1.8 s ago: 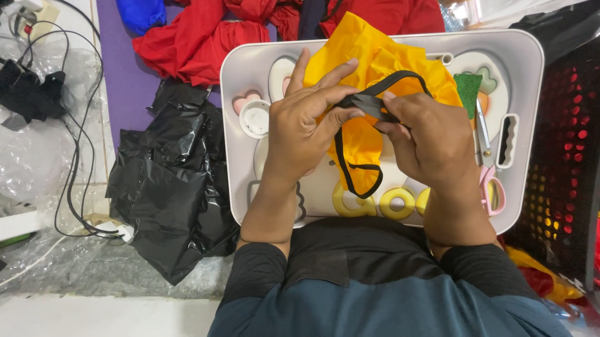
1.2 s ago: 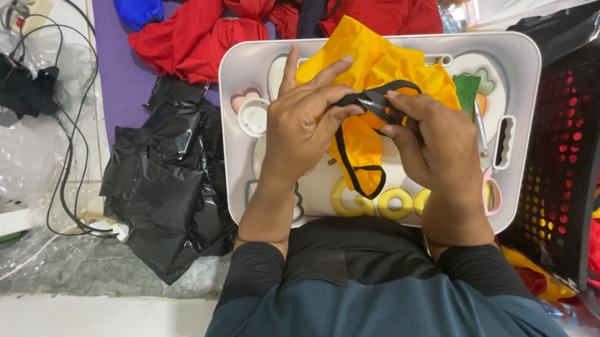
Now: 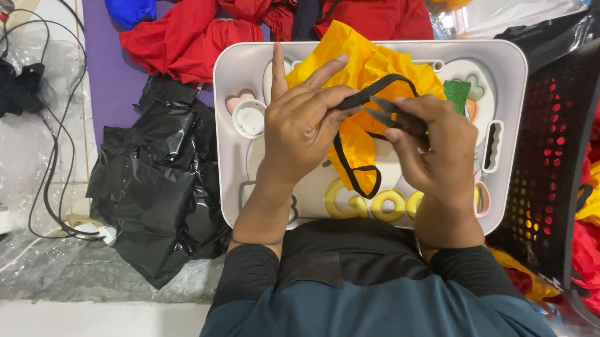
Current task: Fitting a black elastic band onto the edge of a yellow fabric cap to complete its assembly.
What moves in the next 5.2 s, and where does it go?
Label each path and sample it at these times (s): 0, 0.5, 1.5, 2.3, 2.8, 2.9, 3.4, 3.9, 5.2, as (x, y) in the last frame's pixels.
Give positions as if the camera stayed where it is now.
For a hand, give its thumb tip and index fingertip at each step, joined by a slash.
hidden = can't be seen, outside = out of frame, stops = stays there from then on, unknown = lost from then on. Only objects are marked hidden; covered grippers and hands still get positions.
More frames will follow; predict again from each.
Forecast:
black thread snips: (399, 118) (387, 119) (395, 119) (381, 121) (384, 122) (383, 122) (393, 124) (402, 123) (401, 111)
left hand: (351, 96)/(354, 98) (354, 99)/(358, 99) (349, 101)/(346, 98) (336, 96)/(349, 103) (352, 101)/(355, 111) (352, 101)/(355, 111) (348, 101)/(354, 108) (348, 102)/(358, 109) (354, 110)/(359, 96)
right hand: (390, 128)/(403, 105) (376, 127)/(389, 110) (386, 128)/(399, 105) (375, 130)/(388, 112) (373, 135)/(389, 111) (373, 134)/(389, 111) (379, 135)/(394, 107) (391, 133)/(408, 106) (393, 121)/(405, 96)

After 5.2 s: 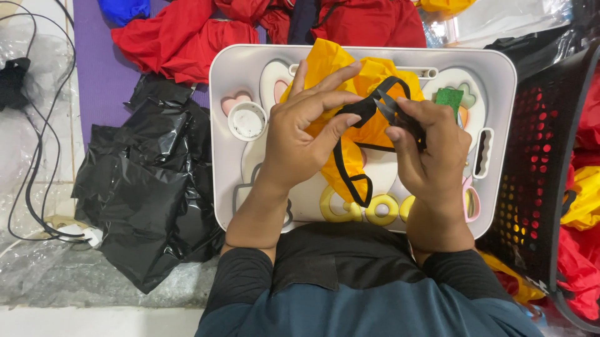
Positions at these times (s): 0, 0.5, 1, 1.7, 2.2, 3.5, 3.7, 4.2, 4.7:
black thread snips: (401, 117) (399, 123) (390, 126) (396, 124) (388, 131) (395, 128) (387, 132) stops
left hand: (357, 115)/(362, 102) (355, 113)/(357, 108) (356, 114)/(359, 113) (357, 121)/(354, 117) (361, 129)/(357, 122) (357, 128)/(354, 125) stops
right hand: (393, 127)/(406, 102) (392, 134)/(408, 110) (387, 131)/(399, 117) (392, 136)/(401, 111) (381, 144)/(393, 117) (389, 141)/(399, 114) (381, 147)/(392, 118) (375, 145)/(389, 122) (379, 137)/(388, 122)

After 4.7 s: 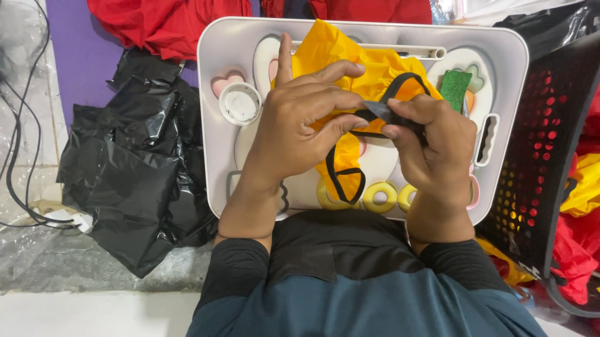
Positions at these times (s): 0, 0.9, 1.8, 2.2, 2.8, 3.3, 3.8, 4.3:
yellow fabric cap with black elastic trim: (371, 81) (371, 82) (367, 81) (369, 80) (390, 76) (395, 75) (402, 76) (391, 80)
black thread snips: (396, 118) (405, 114) (422, 111) (413, 112) (431, 125) (457, 122) (442, 127) (439, 126)
left hand: (361, 113)/(359, 113) (365, 113)/(359, 109) (360, 107)/(355, 102) (358, 103)/(355, 97) (377, 110)/(382, 93) (358, 89)/(377, 79) (398, 114)/(400, 79) (400, 115)/(402, 95)
right hand: (385, 123)/(396, 107) (400, 125)/(410, 99) (416, 124)/(428, 93) (403, 125)/(420, 96) (381, 122)/(403, 93) (434, 95)/(417, 85) (412, 97)/(423, 91) (400, 110)/(414, 107)

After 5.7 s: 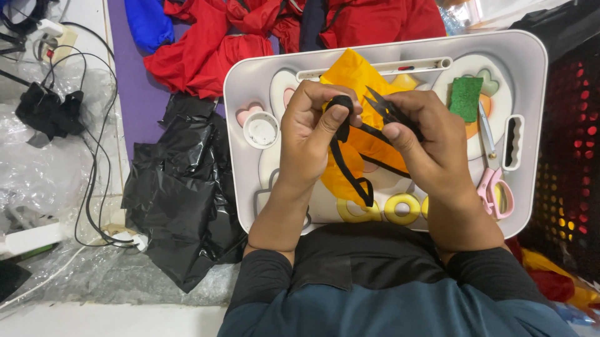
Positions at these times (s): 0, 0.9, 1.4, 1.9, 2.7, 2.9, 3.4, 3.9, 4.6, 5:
yellow fabric cap with black elastic trim: (360, 118) (363, 126) (366, 127) (363, 130) (364, 129) (365, 129) (362, 132) stops
black thread snips: (394, 114) (380, 119) (398, 115) (384, 122) (388, 121) (400, 116) (383, 123) stops
left hand: (343, 105)/(345, 99) (348, 111)/(353, 103) (351, 113)/(356, 106) (354, 114)/(357, 106) (358, 117)/(362, 109) (358, 118)/(364, 110) (355, 117)/(360, 109) (355, 118)/(359, 112) (351, 116)/(354, 108) (355, 118)/(358, 112)
right hand: (389, 119)/(393, 93) (372, 128)/(376, 102) (392, 123)/(396, 100) (377, 130)/(382, 104) (382, 126)/(387, 107) (382, 126)/(386, 105) (378, 132)/(382, 106) stops

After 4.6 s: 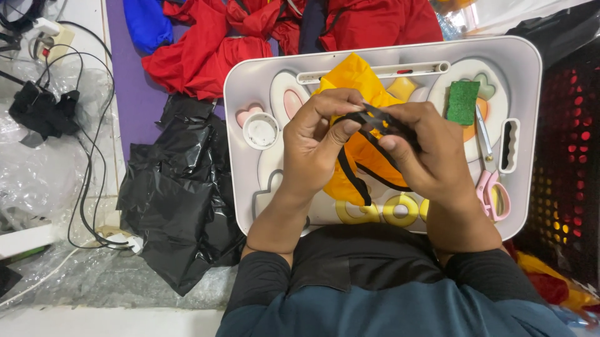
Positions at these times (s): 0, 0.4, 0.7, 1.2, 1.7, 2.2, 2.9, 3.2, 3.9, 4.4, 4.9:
yellow fabric cap with black elastic trim: (360, 133) (361, 133) (366, 131) (374, 133) (377, 135) (377, 135) (369, 132) (369, 134) (369, 138) (364, 135) (354, 130)
black thread snips: (388, 124) (385, 127) (426, 110) (426, 134) (431, 137) (439, 117) (437, 134) (408, 134) (422, 126) (430, 117) (396, 117)
left hand: (353, 118)/(356, 110) (357, 120)/(360, 114) (355, 122)/(358, 113) (365, 127)/(367, 115) (372, 124)/(375, 108) (364, 115)/(379, 119) (355, 115)/(359, 111) (367, 120)/(366, 118) (357, 123)/(367, 115) (366, 127)/(364, 108) (347, 117)/(345, 97)
right hand: (381, 135)/(382, 112) (380, 132)/(382, 111) (428, 117)/(419, 92) (381, 124)/(390, 109) (389, 118)/(393, 112) (403, 109)/(400, 105) (390, 120)/(408, 117) (370, 118)/(385, 109) (394, 105)/(388, 109) (405, 101)/(412, 94) (391, 127)/(397, 101)

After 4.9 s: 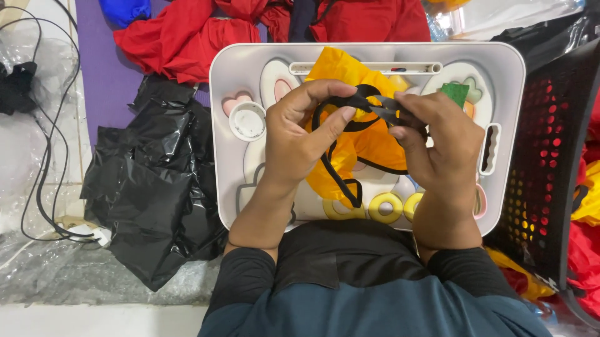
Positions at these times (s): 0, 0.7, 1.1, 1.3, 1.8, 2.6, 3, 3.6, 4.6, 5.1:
yellow fabric cap with black elastic trim: (358, 125) (363, 124) (358, 128) (357, 128) (357, 128) (358, 129) (358, 127) (358, 129) (366, 106) (375, 105)
black thread snips: (399, 114) (441, 97) (391, 119) (387, 116) (385, 114) (384, 117) (405, 118) (384, 115) (418, 143) (414, 164)
left hand: (352, 111)/(350, 90) (360, 117)/(354, 97) (355, 116)/(352, 94) (355, 115)/(353, 92) (356, 114)/(355, 92) (360, 120)/(358, 92) (359, 117)/(356, 91) (361, 120)/(360, 91) (371, 130)/(376, 112) (365, 116)/(363, 127)
right hand: (394, 124)/(402, 98) (441, 108)/(445, 81) (392, 123)/(400, 107) (384, 124)/(395, 103) (385, 122)/(393, 102) (375, 125)/(384, 97) (391, 126)/(403, 94) (375, 121)/(388, 93) (384, 129)/(400, 109) (414, 118)/(414, 123)

